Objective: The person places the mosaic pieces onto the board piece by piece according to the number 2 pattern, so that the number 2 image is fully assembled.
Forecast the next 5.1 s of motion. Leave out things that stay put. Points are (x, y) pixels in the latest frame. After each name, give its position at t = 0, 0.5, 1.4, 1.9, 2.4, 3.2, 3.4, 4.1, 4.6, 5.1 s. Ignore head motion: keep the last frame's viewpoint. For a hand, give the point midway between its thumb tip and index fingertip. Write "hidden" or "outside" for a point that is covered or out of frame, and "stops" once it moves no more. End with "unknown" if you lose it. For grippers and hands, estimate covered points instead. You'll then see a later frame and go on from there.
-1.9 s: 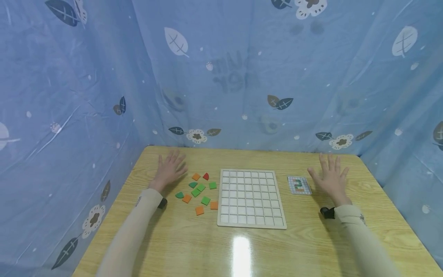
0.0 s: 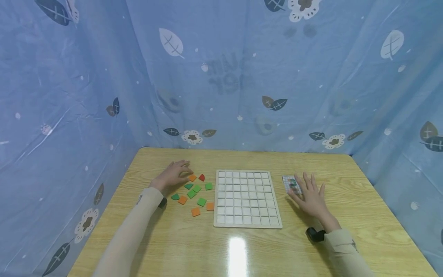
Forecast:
orange square tile: (192, 178) (193, 178) (192, 175) (195, 173) (200, 173) (213, 174) (217, 175) (226, 176) (230, 177) (235, 178)
left hand: (192, 177) (192, 178) (191, 176) (196, 175) (200, 175) (213, 177) (217, 178) (226, 179) (231, 179) (235, 180)
right hand: (295, 185) (290, 191) (282, 201) (279, 205) unknown

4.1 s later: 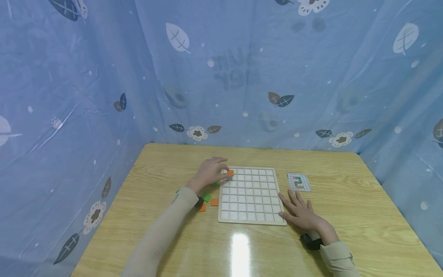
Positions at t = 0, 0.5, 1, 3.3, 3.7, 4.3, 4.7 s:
orange square tile: (230, 172) (235, 173) (240, 175) stops
left hand: (231, 175) (235, 175) (240, 176) (225, 170) (221, 171) (216, 179) (215, 183)

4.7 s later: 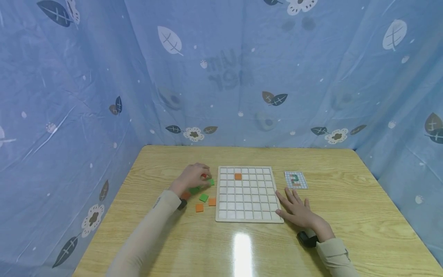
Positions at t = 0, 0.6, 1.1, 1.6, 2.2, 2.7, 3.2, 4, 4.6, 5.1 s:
light green square tile: (210, 182) (211, 182) (211, 182) (214, 181) (222, 179) (229, 178) (234, 178) (243, 176) stops
left hand: (212, 183) (211, 184) (211, 184) (214, 184) (222, 181) (230, 180) (235, 180) (244, 178) stops

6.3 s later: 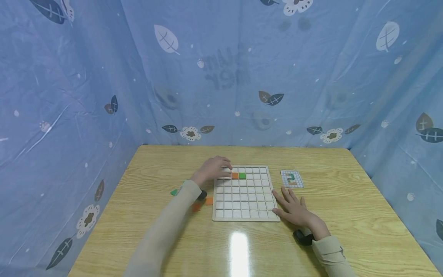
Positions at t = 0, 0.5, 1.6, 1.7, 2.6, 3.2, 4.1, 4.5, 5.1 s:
left hand: (232, 174) (225, 174) (209, 175) (207, 175) (194, 179) (190, 183) (191, 181) (187, 180) (187, 179)

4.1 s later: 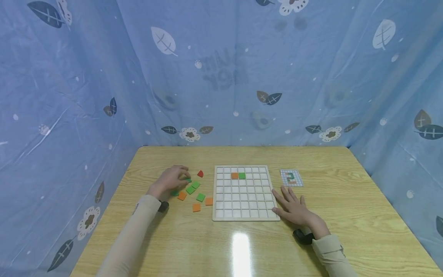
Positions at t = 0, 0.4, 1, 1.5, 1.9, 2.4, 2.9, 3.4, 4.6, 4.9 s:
dark green quarter-circle tile: (188, 181) (188, 180) (188, 179) (194, 176) (200, 174) (209, 172) (220, 172) (229, 173) (244, 175) (245, 175)
left hand: (190, 181) (187, 180) (187, 179) (193, 177) (200, 176) (209, 174) (219, 173) (229, 175) (244, 176) (246, 177)

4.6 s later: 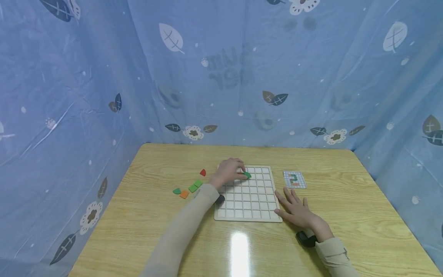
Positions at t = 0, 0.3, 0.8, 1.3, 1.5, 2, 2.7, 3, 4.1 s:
left hand: (247, 177) (250, 177) (252, 178) (252, 178) (252, 178) (251, 177) (247, 176) (243, 176) (226, 178)

